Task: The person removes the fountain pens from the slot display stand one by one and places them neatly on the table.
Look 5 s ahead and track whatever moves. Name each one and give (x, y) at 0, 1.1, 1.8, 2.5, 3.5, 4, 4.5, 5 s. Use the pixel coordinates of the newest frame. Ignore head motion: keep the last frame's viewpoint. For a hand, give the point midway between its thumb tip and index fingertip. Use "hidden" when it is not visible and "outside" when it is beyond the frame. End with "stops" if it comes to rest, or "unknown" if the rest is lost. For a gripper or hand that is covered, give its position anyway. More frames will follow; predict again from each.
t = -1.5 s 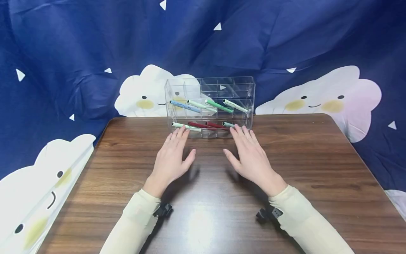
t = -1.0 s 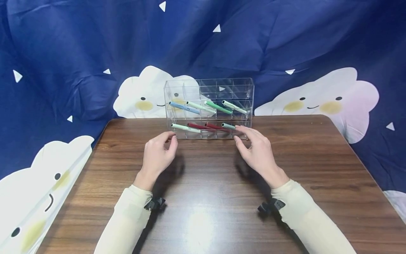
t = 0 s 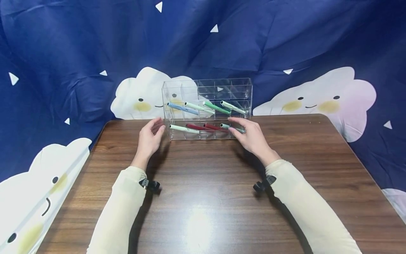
light teal fountain pen: (231, 128) (230, 127) (236, 121) (246, 119) (258, 141) (258, 146) (259, 150) (257, 151)
right hand: (234, 124) (229, 125) (235, 117) (248, 111) (263, 125) (263, 131) (262, 136) (260, 138)

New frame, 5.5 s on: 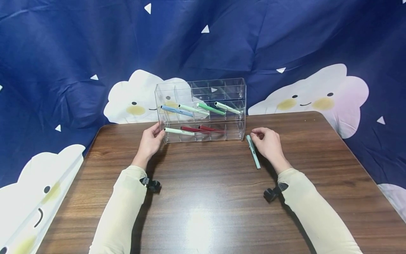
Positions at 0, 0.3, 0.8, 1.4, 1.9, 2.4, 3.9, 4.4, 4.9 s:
pale mint-white fountain pen: (228, 108) (228, 108) (228, 108) (228, 108) (228, 108) (228, 108) (231, 95) (237, 96) (247, 111)
right hand: (257, 132) (256, 126) (250, 116) (237, 107) (229, 104) (228, 105) (234, 92) (239, 92) (250, 102)

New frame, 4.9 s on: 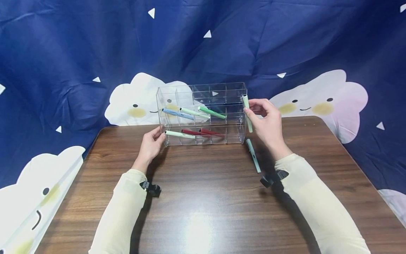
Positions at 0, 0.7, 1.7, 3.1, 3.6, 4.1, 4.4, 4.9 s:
pale mint-white fountain pen: (248, 114) (258, 127) (260, 145) (259, 152) (256, 149) stops
right hand: (250, 105) (261, 116) (263, 133) (261, 143) (263, 137) (258, 127) (252, 122) (239, 117)

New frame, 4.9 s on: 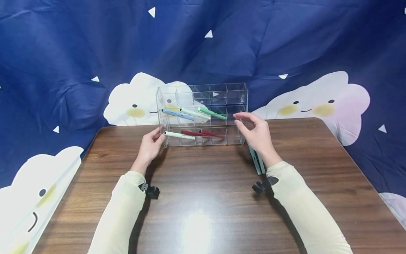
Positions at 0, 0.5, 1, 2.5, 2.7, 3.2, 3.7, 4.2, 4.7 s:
bright green fountain pen: (213, 113) (213, 113) (213, 113) (213, 111) (214, 109) (218, 105) (223, 103) (230, 108) (240, 118)
right hand: (240, 118) (228, 114) (219, 109) (212, 109) (215, 107) (219, 103) (224, 100) (233, 104) (244, 112)

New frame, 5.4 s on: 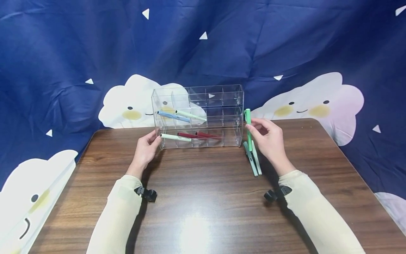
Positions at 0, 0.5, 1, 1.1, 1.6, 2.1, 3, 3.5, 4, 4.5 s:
bright green fountain pen: (249, 131) (258, 138) (261, 148) (262, 149) (262, 155) (260, 156) (259, 153) stops
right hand: (253, 123) (261, 130) (264, 138) (265, 139) (265, 145) (264, 146) (255, 133) (242, 132) (231, 133) (223, 133)

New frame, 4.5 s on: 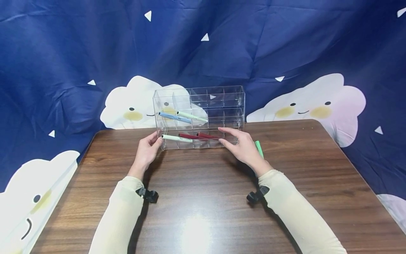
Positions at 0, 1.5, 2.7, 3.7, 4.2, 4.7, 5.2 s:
dark red fountain pen: (208, 136) (208, 136) (218, 125) (234, 123) (244, 133) (255, 139) (263, 143)
right hand: (224, 134) (209, 135) (220, 124) (236, 122) (247, 125) (257, 128) (265, 133)

